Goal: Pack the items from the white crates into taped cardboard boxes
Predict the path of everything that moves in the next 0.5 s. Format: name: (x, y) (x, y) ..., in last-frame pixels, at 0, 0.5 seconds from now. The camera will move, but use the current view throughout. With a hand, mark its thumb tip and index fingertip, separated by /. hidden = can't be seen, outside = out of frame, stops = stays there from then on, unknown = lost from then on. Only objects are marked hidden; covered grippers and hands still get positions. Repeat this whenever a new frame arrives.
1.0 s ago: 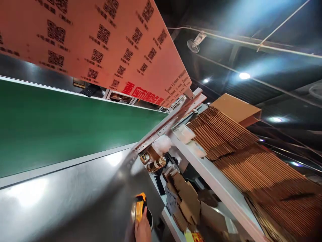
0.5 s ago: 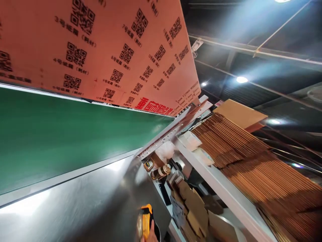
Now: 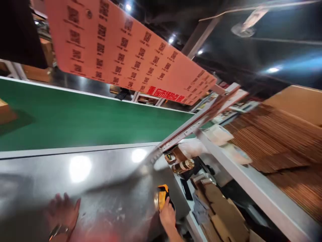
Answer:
yellow tape dispenser: (163, 198) (166, 204)
left hand: (77, 195)/(68, 190) (65, 221)/(54, 213)
right hand: (161, 209)/(168, 198) (129, 198)/(133, 185)

